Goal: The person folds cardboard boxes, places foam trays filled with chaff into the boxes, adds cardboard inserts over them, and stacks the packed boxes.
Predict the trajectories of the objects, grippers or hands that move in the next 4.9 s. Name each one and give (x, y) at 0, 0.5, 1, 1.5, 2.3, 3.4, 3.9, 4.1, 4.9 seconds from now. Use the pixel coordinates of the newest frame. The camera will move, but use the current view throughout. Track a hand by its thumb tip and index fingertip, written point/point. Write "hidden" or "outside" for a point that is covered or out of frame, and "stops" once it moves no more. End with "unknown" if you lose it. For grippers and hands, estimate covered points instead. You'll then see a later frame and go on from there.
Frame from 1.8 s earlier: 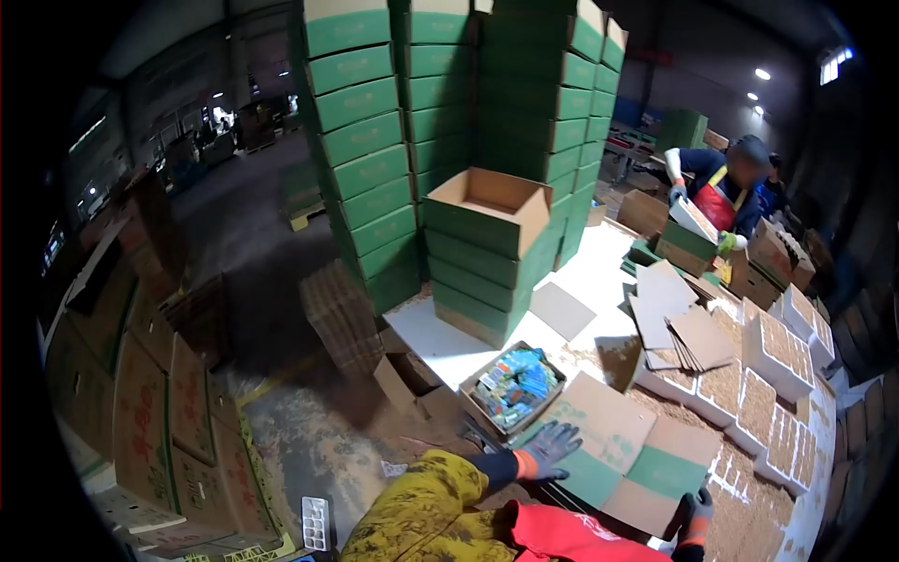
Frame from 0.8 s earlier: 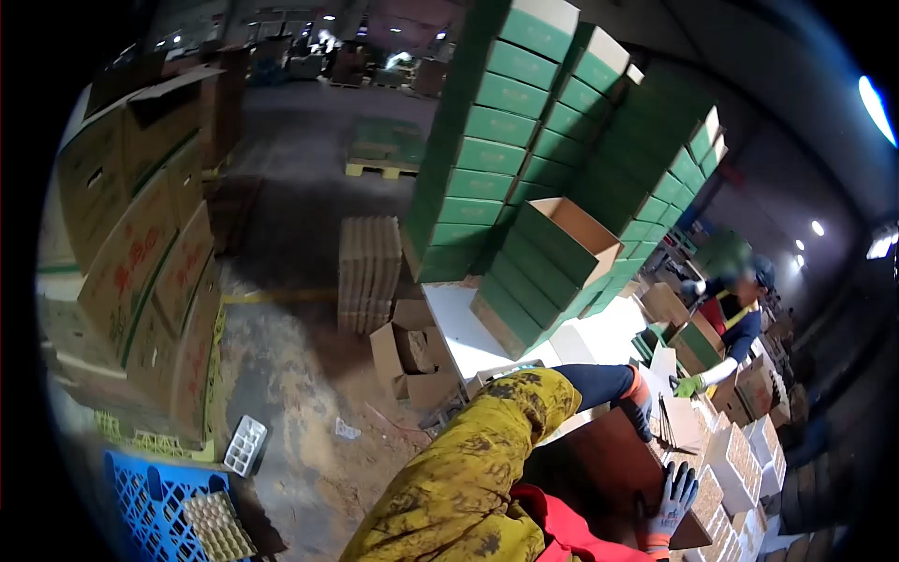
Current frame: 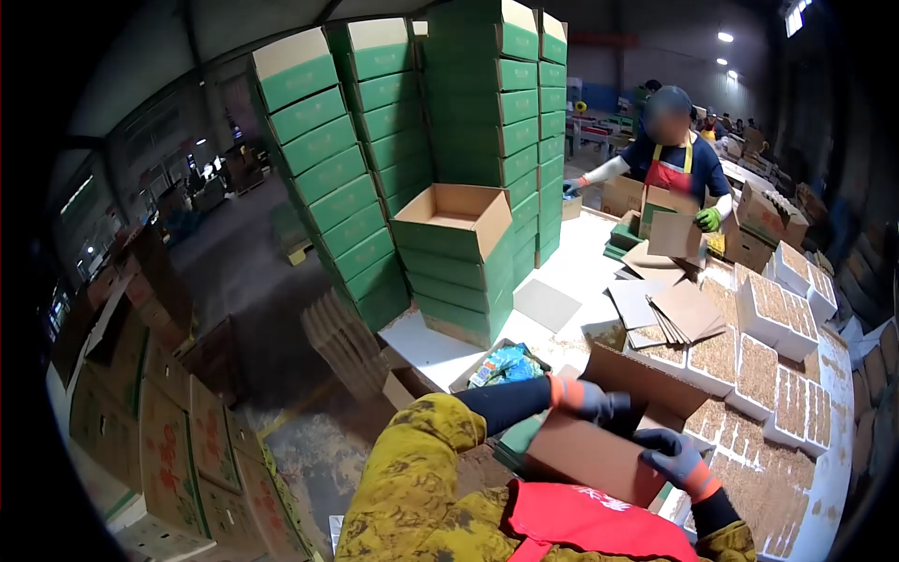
green cardboard box: (615, 429) (628, 433) (638, 413) (603, 437) (614, 429) stops
foam tray of chaff: hidden (747, 489) (747, 489) (747, 489) (723, 443) (605, 438) (605, 438) (605, 438) hidden
cardboard insert sheet: (688, 309) (688, 309) (688, 309) (688, 309) (688, 309) (688, 309) (684, 304) (686, 295) (596, 432)
left hand: (618, 412)/(604, 421) (607, 383)/(575, 346) (576, 367)/(577, 364) (554, 378)/(560, 370) (574, 378)/(572, 365) (487, 383)/(478, 374) (486, 374)/(476, 375) (476, 365)/(470, 364) (571, 397)/(565, 378)
right hand: (642, 460)/(640, 441) (646, 477)/(653, 441) (706, 436)/(706, 420) (720, 550)/(719, 550) (755, 486)/(755, 470) (680, 330)/(681, 332) (681, 329)/(679, 319) (717, 317)/(718, 301) (626, 462)/(620, 437)

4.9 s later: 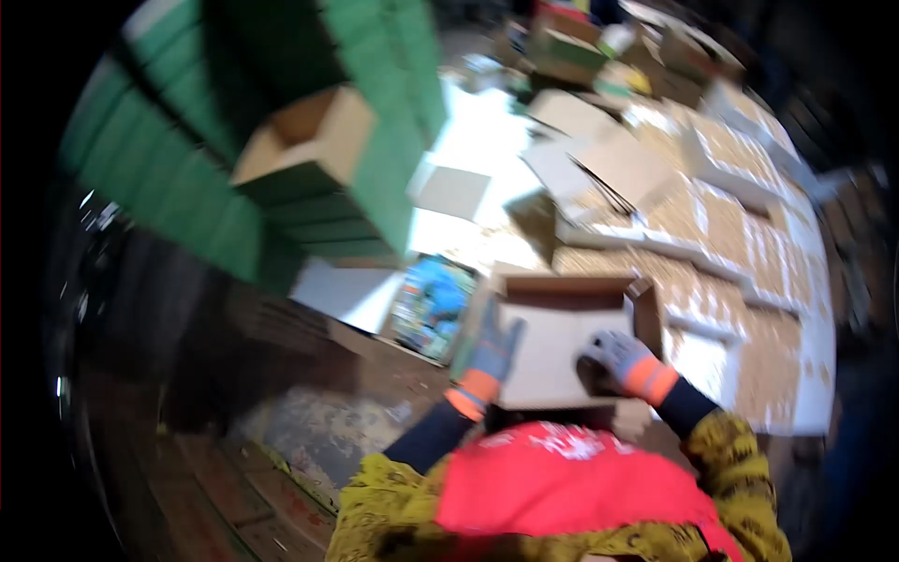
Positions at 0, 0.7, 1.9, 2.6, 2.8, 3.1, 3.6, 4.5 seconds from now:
green cardboard box: (573, 344) (576, 336) (294, 118) stops
green cardboard box: (495, 312) (495, 312) (495, 312) (566, 339) (591, 315) (586, 376) (560, 389) (503, 395)
cardboard insert sheet: (555, 354) (591, 339) hidden hidden hidden hidden hidden hidden
left hand: (509, 324)/(495, 299) (545, 349)/(500, 322) (257, 197)/(256, 191) (522, 376)/(512, 333) (518, 330)/(466, 284) (544, 359)/(542, 339) (535, 341)/(526, 311) (471, 360)/(429, 333)
right hand: (600, 381)/(586, 353) (637, 338)/(631, 317) (356, 126)/(359, 119) (651, 341)/(656, 320) (686, 347)/(686, 323) (713, 342)/(747, 320) (586, 450)/(579, 449) (554, 371)/(562, 316)

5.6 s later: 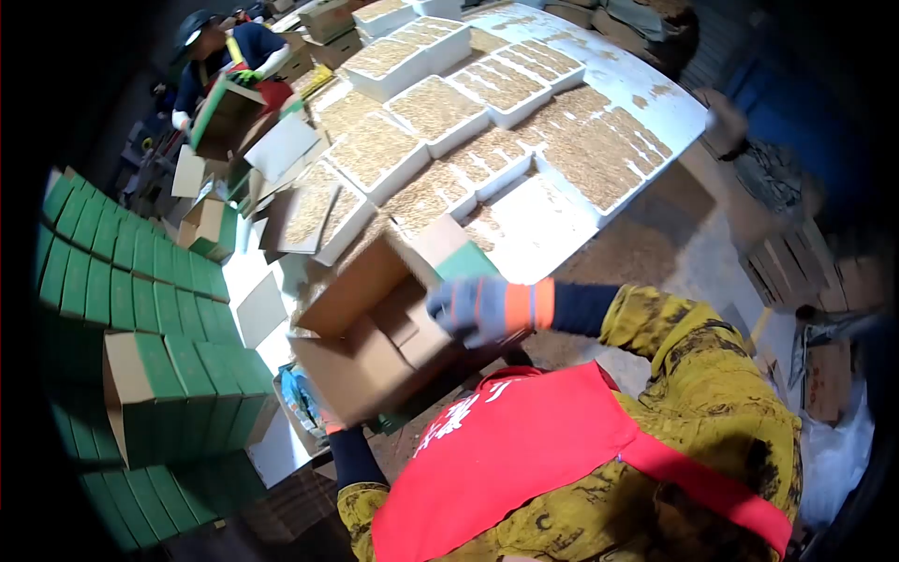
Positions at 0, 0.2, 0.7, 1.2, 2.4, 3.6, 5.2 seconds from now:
green cardboard box: (377, 330) (389, 320) (390, 332) (391, 316) (388, 321) (388, 321) (306, 286)
foam tray of chaff: (590, 166) (590, 166) (587, 156) (477, 187) (414, 321) (414, 321) hidden
cardboard insert sheet: hidden hidden hidden hidden hidden (348, 106) (319, 283)
left hand: (325, 368)/(308, 356) (324, 345)/(306, 325) (319, 365)/(312, 350) (318, 346)/(315, 328) (318, 413)/(306, 407) (355, 345)/(351, 326) (239, 395)/(229, 378)
right hand: (464, 344)/(449, 327) (481, 353)/(441, 325) (608, 173)/(631, 186) (555, 203)/(548, 178) (284, 247)/(285, 224) (377, 89)/(374, 82) (351, 251)/(343, 252)

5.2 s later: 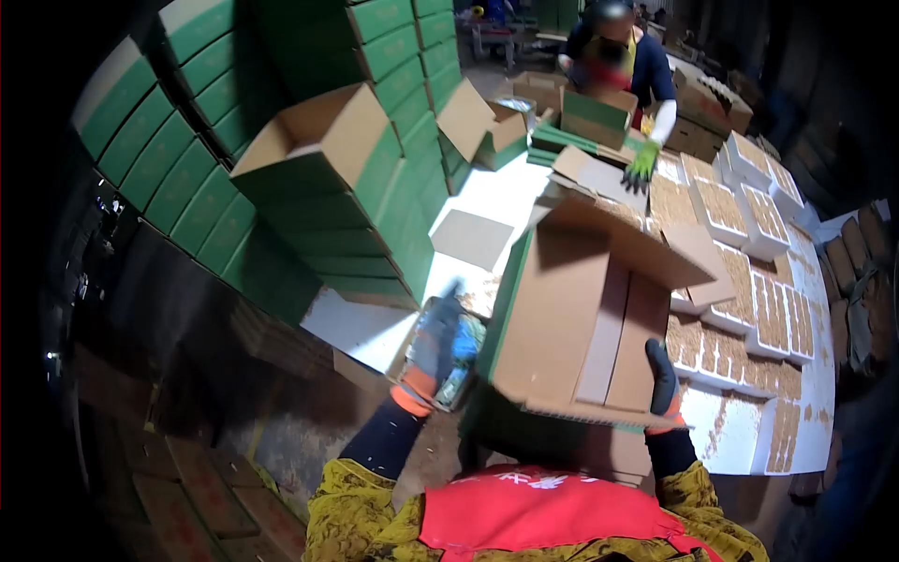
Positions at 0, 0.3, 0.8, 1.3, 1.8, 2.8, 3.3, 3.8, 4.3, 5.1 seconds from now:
green cardboard box: (590, 316) (484, 90) (308, 118) (303, 112) stops
green cardboard box: (525, 385) (525, 385) (525, 385) (572, 390) (637, 371) (629, 399) (578, 393) (589, 409) (606, 412) (568, 403)
cardboard insert sheet: (604, 330) (475, 72) hidden hidden hidden hidden hidden hidden hidden hidden
left hand: (451, 312)/(452, 284) (219, 198)/(229, 185) (267, 196)/(260, 185) (532, 387)/(519, 347) (596, 346)/(578, 296) (614, 369)/(583, 370) (574, 427)/(568, 405) (594, 412)/(586, 369) (577, 375)/(547, 339) (527, 351)/(531, 338)
right hand: (655, 349)/(641, 336) (531, 131)/(526, 122) (330, 117)/(360, 109) (661, 387)/(691, 389) (709, 396)/(712, 380) (661, 479)/(656, 453) (630, 485)/(614, 466) (650, 369)/(666, 320) (686, 368)/(661, 369) (769, 465)/(775, 468)

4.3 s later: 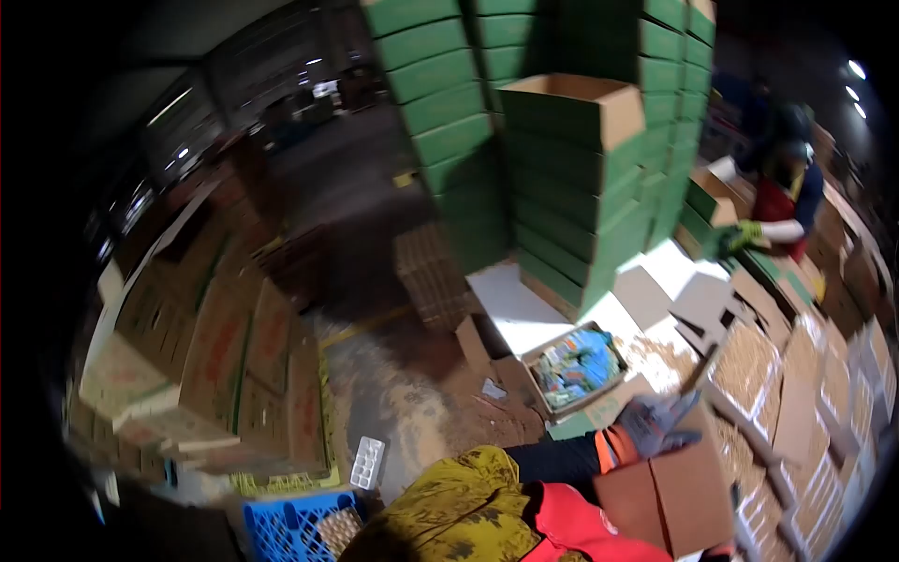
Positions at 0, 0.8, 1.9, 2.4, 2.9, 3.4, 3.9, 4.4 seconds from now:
green cardboard box: (667, 485) (637, 460) (661, 454) (671, 445) (665, 457) (665, 464) (653, 471) (650, 474)
foam tray of chaff: outside outside (810, 507) (709, 456) (683, 458) (657, 465) stops
cardboard insert sheet: (795, 419) (795, 419) (795, 419) (795, 419) (795, 419) (795, 419) (795, 419) (786, 402)
left hand: (682, 427)/(677, 390) (646, 401)/(654, 393) (657, 401)/(660, 382) (653, 392)/(658, 381) (656, 390)/(658, 384) (645, 398)/(657, 389) (630, 401)/(642, 390) (566, 351)/(560, 343)

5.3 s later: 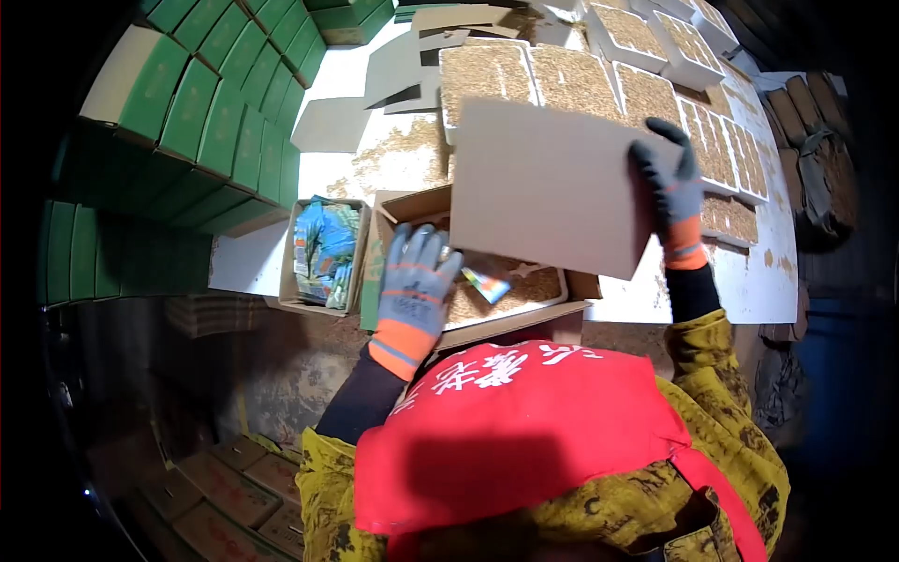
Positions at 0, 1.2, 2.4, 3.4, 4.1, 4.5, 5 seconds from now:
green cardboard box: (478, 274) (503, 262) hidden hidden hidden hidden hidden
green cardboard box: (382, 260) (382, 260) (382, 260) (484, 261) (498, 298) (482, 280) (464, 273)
cardboard insert sheet: (555, 187) (504, 264) hidden hidden hidden hidden hidden
left hand: (441, 280)/(457, 255) (459, 284)/(405, 250) (97, 170)/(96, 156) (443, 260)/(411, 229) (426, 288)/(426, 262) (399, 272)/(374, 259) (428, 275)/(388, 246)
right hand: (640, 151)/(652, 124) (558, 259)/(555, 232) unknown

